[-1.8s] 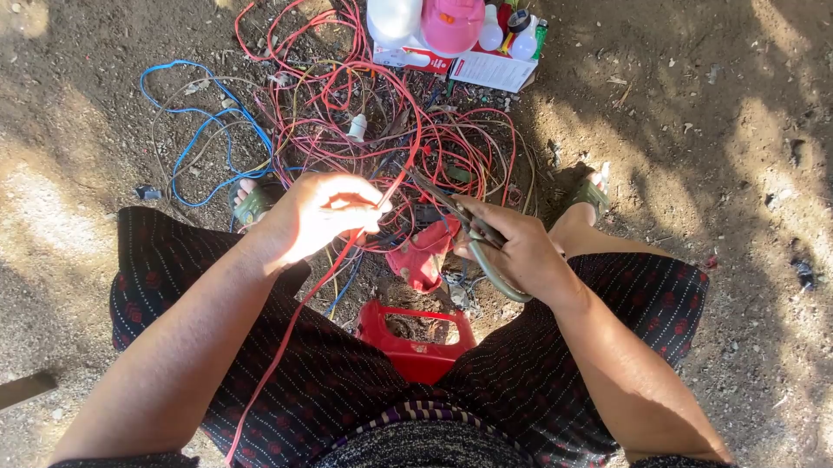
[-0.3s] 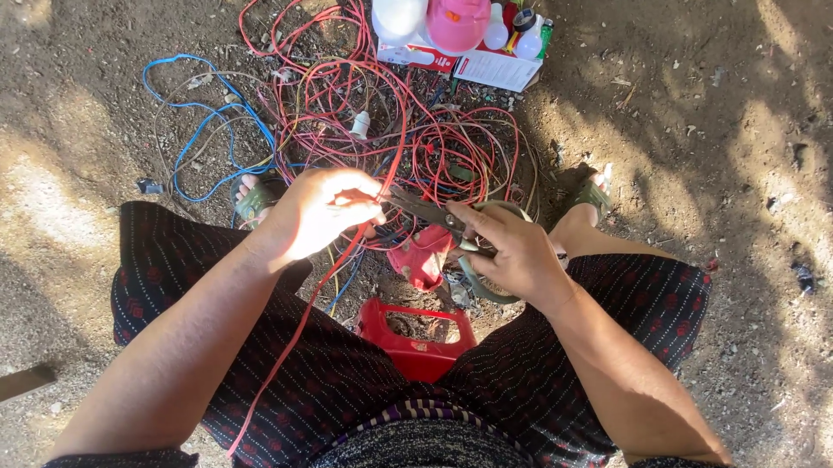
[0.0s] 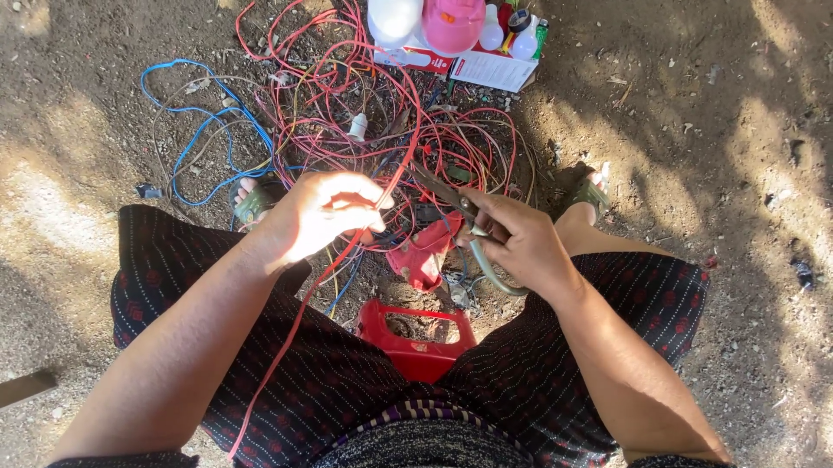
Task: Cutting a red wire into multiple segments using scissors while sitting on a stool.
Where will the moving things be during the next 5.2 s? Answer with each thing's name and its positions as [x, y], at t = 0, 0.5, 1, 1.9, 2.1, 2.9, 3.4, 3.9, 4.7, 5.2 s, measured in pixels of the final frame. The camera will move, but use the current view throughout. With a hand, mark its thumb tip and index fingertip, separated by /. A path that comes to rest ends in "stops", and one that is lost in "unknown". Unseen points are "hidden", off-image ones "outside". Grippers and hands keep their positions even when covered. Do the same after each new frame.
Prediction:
metal scissors with green handles: [472, 221] [463, 228] [488, 213] [454, 229] [455, 224] [453, 229] [450, 232] [458, 232] stops
left hand: [376, 217]/[388, 206] [381, 217]/[395, 218] [378, 223]/[392, 216] [367, 198]/[387, 189] [364, 195]/[389, 191] [376, 188]/[390, 199] [376, 189]/[385, 201] [374, 193]/[380, 196] [372, 188]/[382, 201] [367, 187]/[376, 199]
right hand: [465, 244]/[461, 195] [456, 256]/[447, 203] [475, 234]/[473, 189] [447, 252]/[447, 200] [445, 253]/[449, 198] [446, 253]/[447, 202] [441, 253]/[442, 205] [452, 257]/[452, 208] stops

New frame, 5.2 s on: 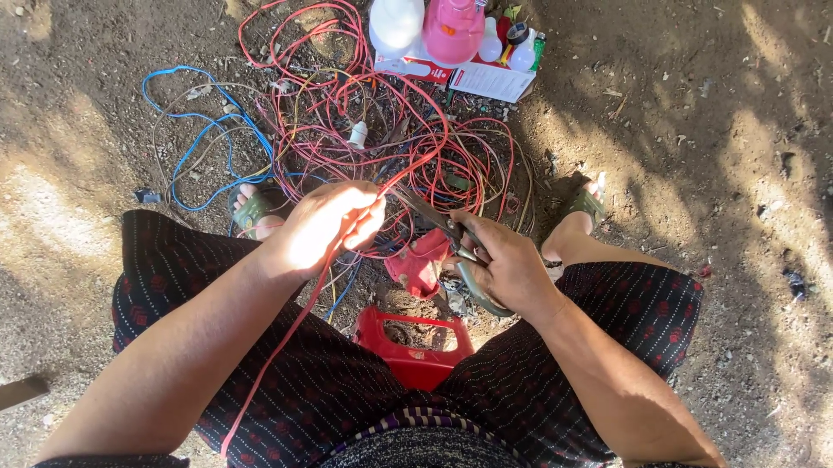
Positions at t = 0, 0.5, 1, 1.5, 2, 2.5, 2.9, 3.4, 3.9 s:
metal scissors with green handles: [456, 237] [453, 239] [461, 237] [451, 245] [454, 241] [460, 236] [496, 214] [486, 217] [450, 242]
long red wire: [383, 192] [382, 192] [384, 194] [384, 195] [385, 199] [386, 198] [390, 211] [383, 204] [387, 200]
right hand: [450, 261]/[457, 215] [448, 266]/[449, 217] [454, 259]/[458, 212] [451, 278]/[449, 230] [448, 270]/[447, 220] [455, 266]/[453, 216] [482, 236]/[486, 198] [478, 237]/[469, 199] [453, 264]/[442, 232]

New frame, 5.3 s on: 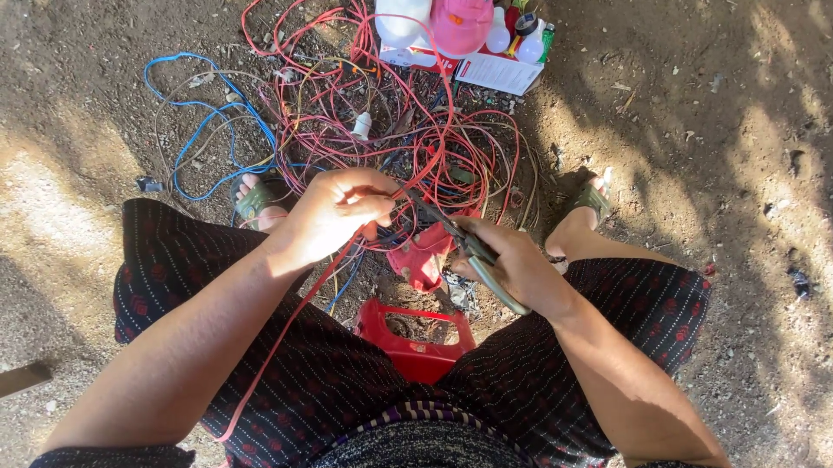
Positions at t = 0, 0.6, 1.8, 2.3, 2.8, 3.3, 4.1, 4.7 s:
metal scissors with green handles: [461, 238] [463, 241] [492, 211] [478, 213] [477, 220] [456, 237] [471, 232] [461, 240]
right hand: [457, 265]/[450, 223] [449, 268]/[448, 226] [485, 229]/[484, 195] [478, 234]/[464, 206] [459, 248]/[463, 210] [444, 287]/[443, 212] [456, 266]/[460, 206] [446, 272]/[449, 214]

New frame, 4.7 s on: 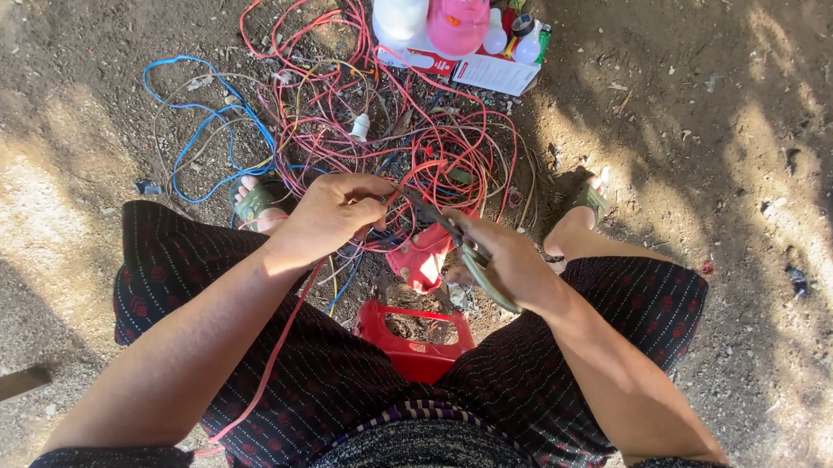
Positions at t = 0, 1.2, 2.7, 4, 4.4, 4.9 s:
metal scissors with green handles: [459, 239] [468, 229] [492, 208] [493, 211] [498, 247] [503, 227]
long red wire: [392, 198] [394, 196] [404, 212] [408, 191] [427, 184] [421, 189]
left hand: [377, 208]/[395, 186] [382, 207]/[395, 189] [384, 213]/[414, 222] [405, 213]/[410, 206] [418, 192]/[418, 184] [411, 198]/[413, 195]
right hand: [445, 270]/[447, 213] [450, 256]/[458, 202] [486, 229]/[475, 188] [489, 241]/[487, 206] [478, 266]/[477, 237] [485, 250]/[483, 212]

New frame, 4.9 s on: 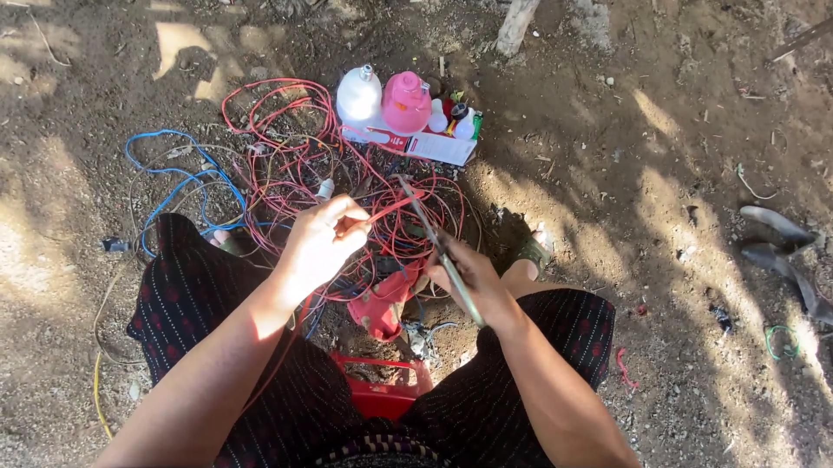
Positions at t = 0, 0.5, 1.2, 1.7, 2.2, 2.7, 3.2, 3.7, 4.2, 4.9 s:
metal scissors with green handles: [441, 254] [412, 253] [412, 252] [407, 267] [412, 268] [410, 263] [425, 258] [428, 245] [419, 251] [416, 260]
long red wire: [371, 220] [352, 221] [363, 224] [361, 227] [360, 228] [355, 226] [359, 229] [363, 242] [360, 244] [361, 237]
left hand: [364, 227]/[365, 224] [348, 230]/[350, 224] [354, 236]/[364, 231] [356, 239]/[360, 235] [358, 237]/[365, 234] [352, 237]/[358, 235] [350, 242]/[355, 239] [356, 249]/[371, 252] [355, 251]/[357, 245] [354, 245]/[358, 247]
right hand: [428, 272]/[426, 242] [404, 275]/[398, 233] [404, 274]/[405, 224] [391, 285]/[389, 239] [412, 289]/[395, 268] [403, 280]/[395, 239] [417, 279]/[413, 245] [424, 266]/[411, 232] [413, 266]/[405, 240] [411, 273]/[401, 254]

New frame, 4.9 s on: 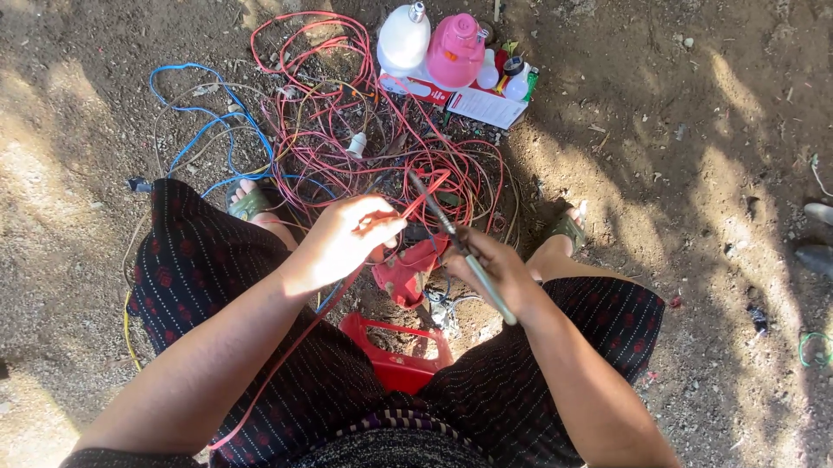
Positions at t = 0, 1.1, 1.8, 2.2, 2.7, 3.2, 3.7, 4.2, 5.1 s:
left hand: [394, 225]/[399, 227] [395, 232]/[400, 226] [386, 225]/[397, 213] [383, 228]/[395, 218] [388, 227]/[396, 221] [395, 231]/[403, 234] [391, 233]/[409, 212] [387, 237]/[423, 216] [388, 238]/[422, 222]
right hand: [452, 259]/[442, 234] [451, 271]/[442, 236] [446, 271]/[439, 244] [460, 262]/[450, 246] [457, 275]/[445, 247] [470, 267]/[458, 230] [468, 261]/[459, 225] [457, 272]/[444, 227] [461, 272]/[448, 236]

